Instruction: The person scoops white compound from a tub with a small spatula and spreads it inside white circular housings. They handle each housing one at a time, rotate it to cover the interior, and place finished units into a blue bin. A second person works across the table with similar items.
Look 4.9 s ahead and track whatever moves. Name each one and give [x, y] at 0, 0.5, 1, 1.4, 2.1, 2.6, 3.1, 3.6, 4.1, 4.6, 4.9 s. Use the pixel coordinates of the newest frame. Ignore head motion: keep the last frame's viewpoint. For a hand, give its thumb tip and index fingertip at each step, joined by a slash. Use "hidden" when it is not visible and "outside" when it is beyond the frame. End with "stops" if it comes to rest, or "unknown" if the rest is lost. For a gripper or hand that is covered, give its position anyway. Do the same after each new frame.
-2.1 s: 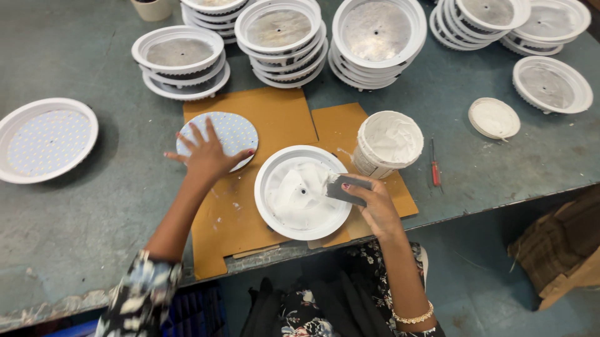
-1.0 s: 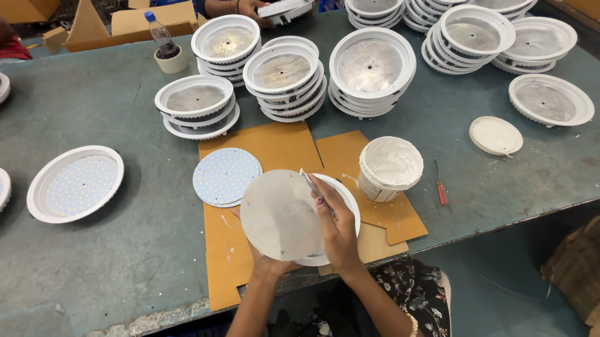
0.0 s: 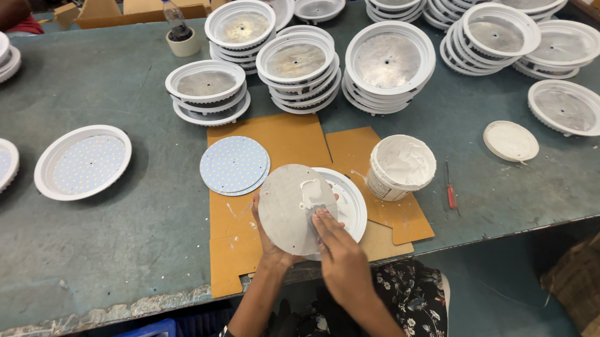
round LED board with metal back: [296, 209] [274, 201] [271, 198] [278, 227] [256, 247] [253, 243] [206, 228] [244, 215] [291, 207] [303, 209] [303, 210]
flat metal spatula: [317, 219] [359, 226] [360, 223] [360, 223] [360, 223] [360, 223] [360, 223] [360, 223] [352, 193] [332, 184] [335, 214]
red-handled screwdriver: [450, 191] [450, 191] [444, 187] [475, 205] [285, 227] [271, 233] [473, 205] [440, 200] stops
left hand: [252, 197]/[292, 181] [228, 194]/[264, 175] [225, 196]/[265, 173] [299, 276]/[269, 188] [287, 298]/[263, 209] [286, 286]/[257, 201] [149, 243]/[194, 202] [196, 229]/[232, 197] [253, 199]/[291, 184] [270, 196]/[304, 187] [267, 195]/[308, 187]
right hand: [322, 242]/[316, 215] [369, 212]/[366, 218] [437, 192]/[453, 190] [467, 206]/[472, 203] [285, 231]/[287, 215] [279, 244]/[273, 230] [464, 200]/[466, 192] [386, 216]/[387, 222] [360, 201]/[363, 196] [344, 202]/[332, 182] [344, 223]/[324, 201]

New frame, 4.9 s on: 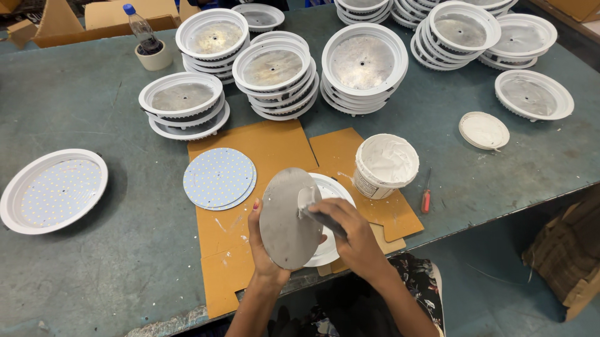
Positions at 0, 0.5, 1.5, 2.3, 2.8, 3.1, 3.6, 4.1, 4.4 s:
round LED board with metal back: [292, 218] [296, 217] [316, 205] [314, 203] [315, 207] [308, 201] [315, 208] stops
flat metal spatula: [323, 219] [330, 211] [340, 224] [340, 178] [339, 188] [313, 213] [316, 194] [336, 203] [331, 234]
left hand: [253, 206]/[294, 194] [258, 206]/[299, 192] [313, 210]/[307, 178] [299, 211]/[304, 178] [304, 212]/[312, 180] [281, 199]/[304, 193] [283, 192]/[308, 182] [284, 196]/[314, 188] [282, 200]/[310, 188]
right hand: [334, 227]/[311, 207] [337, 219]/[319, 200] [338, 223]/[332, 225] [340, 175]/[338, 178] [329, 191]/[329, 183] [321, 227]/[311, 204] [329, 204]/[317, 187] [342, 214]/[328, 199] [339, 238]/[325, 221]

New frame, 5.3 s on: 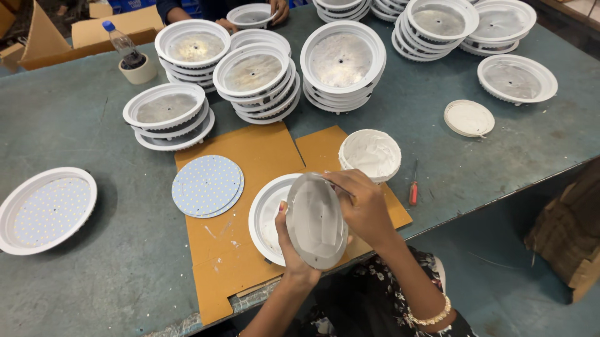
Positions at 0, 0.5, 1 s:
flat metal spatula: [336, 184] [338, 197] [331, 259]
right hand: [337, 191]/[326, 177] [341, 207]/[328, 192] [339, 257]/[318, 240]

